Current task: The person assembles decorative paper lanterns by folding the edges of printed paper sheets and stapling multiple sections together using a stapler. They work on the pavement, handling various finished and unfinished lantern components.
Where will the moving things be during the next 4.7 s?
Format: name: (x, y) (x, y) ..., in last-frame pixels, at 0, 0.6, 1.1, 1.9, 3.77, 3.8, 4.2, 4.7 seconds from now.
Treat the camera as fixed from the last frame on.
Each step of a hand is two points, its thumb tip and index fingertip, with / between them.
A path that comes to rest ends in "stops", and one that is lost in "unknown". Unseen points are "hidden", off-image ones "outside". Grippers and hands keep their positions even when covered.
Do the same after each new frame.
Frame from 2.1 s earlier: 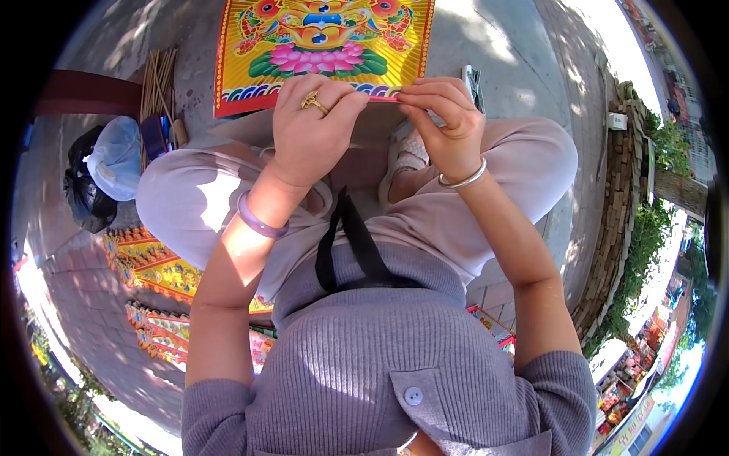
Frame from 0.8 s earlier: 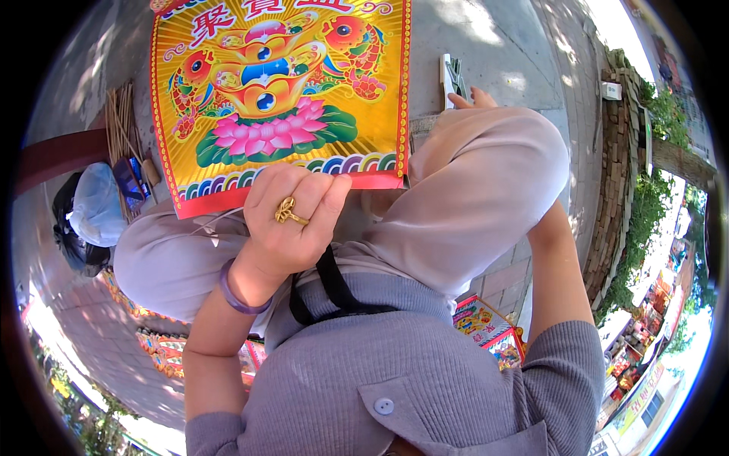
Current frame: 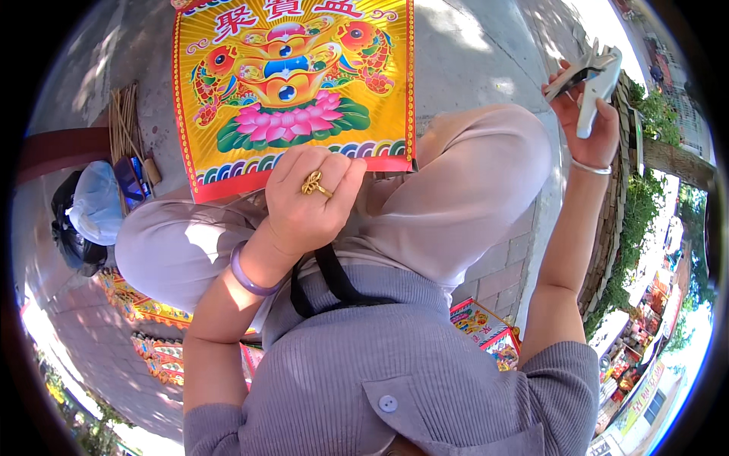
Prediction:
yellow printed paper lantern: (293, 80) (286, 84) (278, 83) (293, 87) (301, 100) (302, 100) (297, 103) (296, 103)
white plier stapler: (591, 85) (407, 292) (360, 288) (380, 296) (332, 309) (327, 308) (290, 320) (293, 318)
left hand: (348, 179)/(356, 163) (351, 185)/(358, 167) (347, 183)/(351, 169) (283, 212)/(293, 199) (275, 213)/(279, 203) (276, 214)/(281, 204) (279, 218)/(281, 209) (280, 217)/(283, 210)
right hand: (601, 95)/(571, 64) (432, 266)/(426, 283) (405, 246)/(404, 260) (447, 236)/(448, 241) (392, 276)/(395, 278) (385, 278)/(389, 279) (366, 273)/(380, 282) (366, 278)/(382, 282)

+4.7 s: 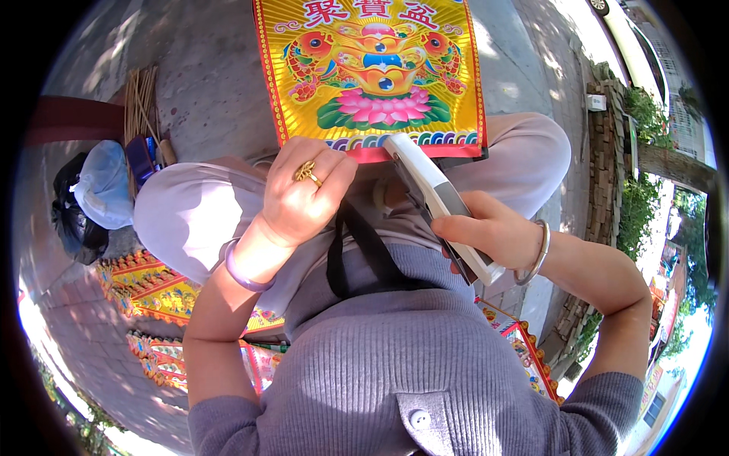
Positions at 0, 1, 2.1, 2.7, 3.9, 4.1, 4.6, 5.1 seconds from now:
yellow printed paper lantern: (374, 68) (376, 66) (345, 23) (369, 13) (327, 27) (334, 16) (319, 5) outside
white plier stapler: (437, 205) (451, 197) (329, 199) (386, 183) (485, 90) (478, 84) (462, 81) (462, 81)
left hand: (340, 175)/(349, 164) (297, 163)/(304, 158) (267, 166)/(271, 154) (291, 147)/(296, 131) (365, 150)/(357, 141) (372, 142)/(364, 131) (377, 95)/(367, 86) (213, 114)/(210, 114)
right hand: (433, 229)/(437, 242) (452, 213)/(451, 227) (300, 207)/(327, 238) (391, 215)/(394, 223) (481, 107)/(489, 116) (473, 101)/(479, 110) (495, 75)/(493, 84) outside

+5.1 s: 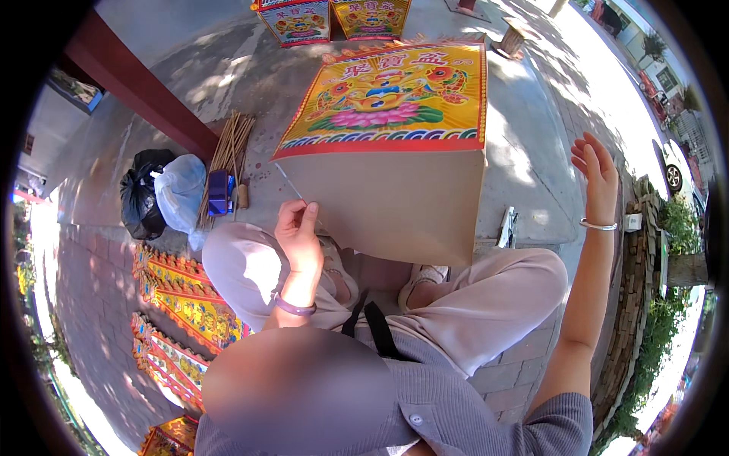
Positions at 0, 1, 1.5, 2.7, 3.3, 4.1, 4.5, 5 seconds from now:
yellow printed paper lantern: (387, 131) (420, 174) (419, 181) (417, 191) (419, 193) stops
left hand: (312, 205)/(310, 205) (392, 261)/(404, 239) (394, 266)/(405, 254) (404, 266)/(412, 253) (401, 256)/(408, 251) (397, 260)/(408, 252) (396, 259)/(407, 252) (413, 264)/(423, 254)
right hand: (589, 145)/(584, 134) (439, 251)/(440, 240) (439, 253)/(440, 246) (428, 261)/(430, 255) (459, 275)/(463, 250) (462, 273)/(462, 262) stops

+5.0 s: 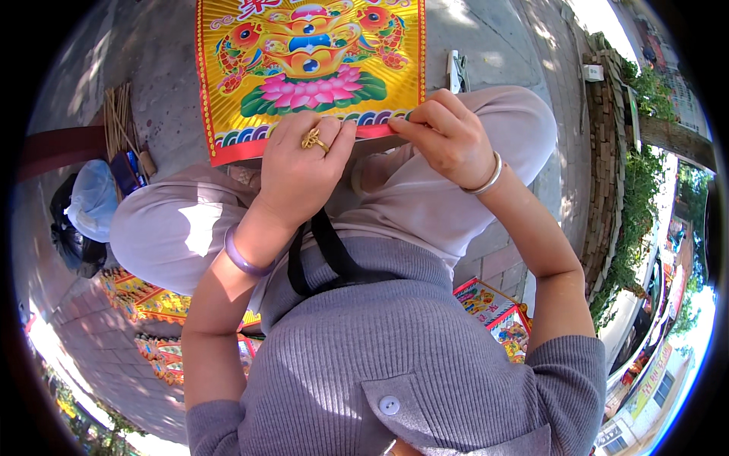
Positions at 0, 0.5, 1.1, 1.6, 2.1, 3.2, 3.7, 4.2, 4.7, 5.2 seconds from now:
yellow printed paper lantern: (310, 57) (315, 57) (318, 57) (319, 57) (317, 57) (316, 66) (314, 69) (315, 71) (323, 69) (323, 68)
white plier stapler: (457, 72) (457, 72) (457, 72) (457, 72) (457, 72) (457, 72) (457, 72) (457, 72) (457, 72) (463, 58)
left hand: (338, 145)/(346, 127) (353, 141)/(365, 123) (353, 142)/(368, 122) (357, 142)/(371, 121) (360, 143)/(379, 121) (363, 145)/(367, 133) (362, 151)/(372, 135) (364, 153)/(367, 144) (370, 150)/(374, 142) (368, 152)/(375, 143)
right hand: (417, 138)/(403, 125) (429, 141)/(434, 127) (435, 138)/(437, 134) (428, 134)/(436, 129) (433, 143)/(437, 141) (418, 145)/(419, 134) (414, 147)/(414, 138) (417, 154)/(417, 140) (548, 67)/(540, 65) (453, 89)/(451, 69)

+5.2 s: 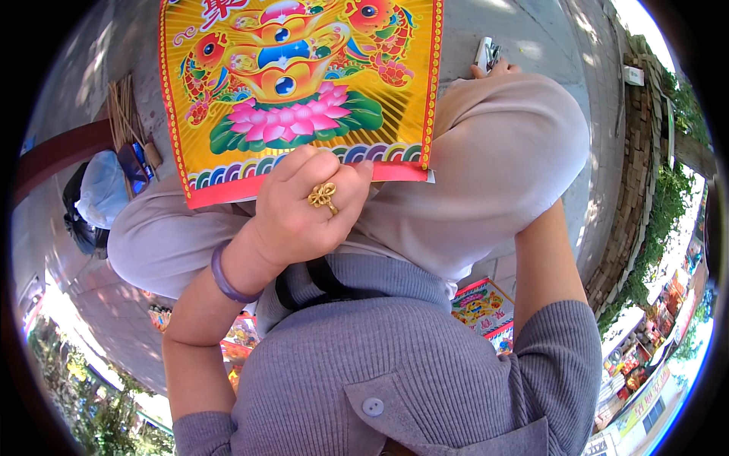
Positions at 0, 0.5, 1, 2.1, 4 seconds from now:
yellow printed paper lantern: (296, 78) (296, 76) (289, 72) (283, 76) (271, 79)
white plier stapler: (486, 56) (527, 59) (519, 227) (434, 253) (356, 263)
left hand: (352, 180)/(359, 173) (343, 192)/(372, 165) (365, 178)/(375, 160) (359, 180)/(365, 164) (309, 196)/(304, 187)
right hand: (472, 94)/(472, 67) (531, 89)/(528, 64) (532, 267)/(489, 228) (421, 262)/(429, 269) (331, 267)/(361, 286)

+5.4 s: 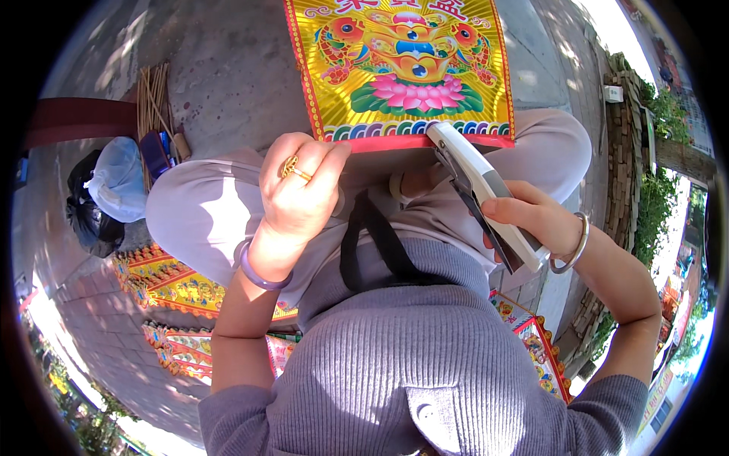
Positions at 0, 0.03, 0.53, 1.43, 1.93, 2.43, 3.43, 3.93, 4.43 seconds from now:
yellow printed paper lantern: (403, 59) (403, 59) (402, 61) (399, 27) (404, 10) outside (380, 6) (380, 21) (378, 25)
white plier stapler: (484, 199) (484, 200) (433, 204) (395, 207) (592, 106) (560, 54) (487, 79) stops
left hand: (332, 161)/(345, 146) (331, 161)/(344, 146) (323, 166)/(342, 154) (323, 167)/(335, 156) (407, 159)/(418, 147) (176, 81)/(169, 88) (356, 108)/(373, 89) (364, 140)/(372, 130) (375, 149)/(382, 134)
right hand: (483, 202)/(481, 222) (483, 202)/(480, 222) (422, 221)/(423, 244) (381, 222)/(394, 245) (617, 131)/(572, 112) (556, 45)/(548, 55) (499, 8)/(496, 2) (383, 118)/(373, 85) (390, 116)/(389, 106)

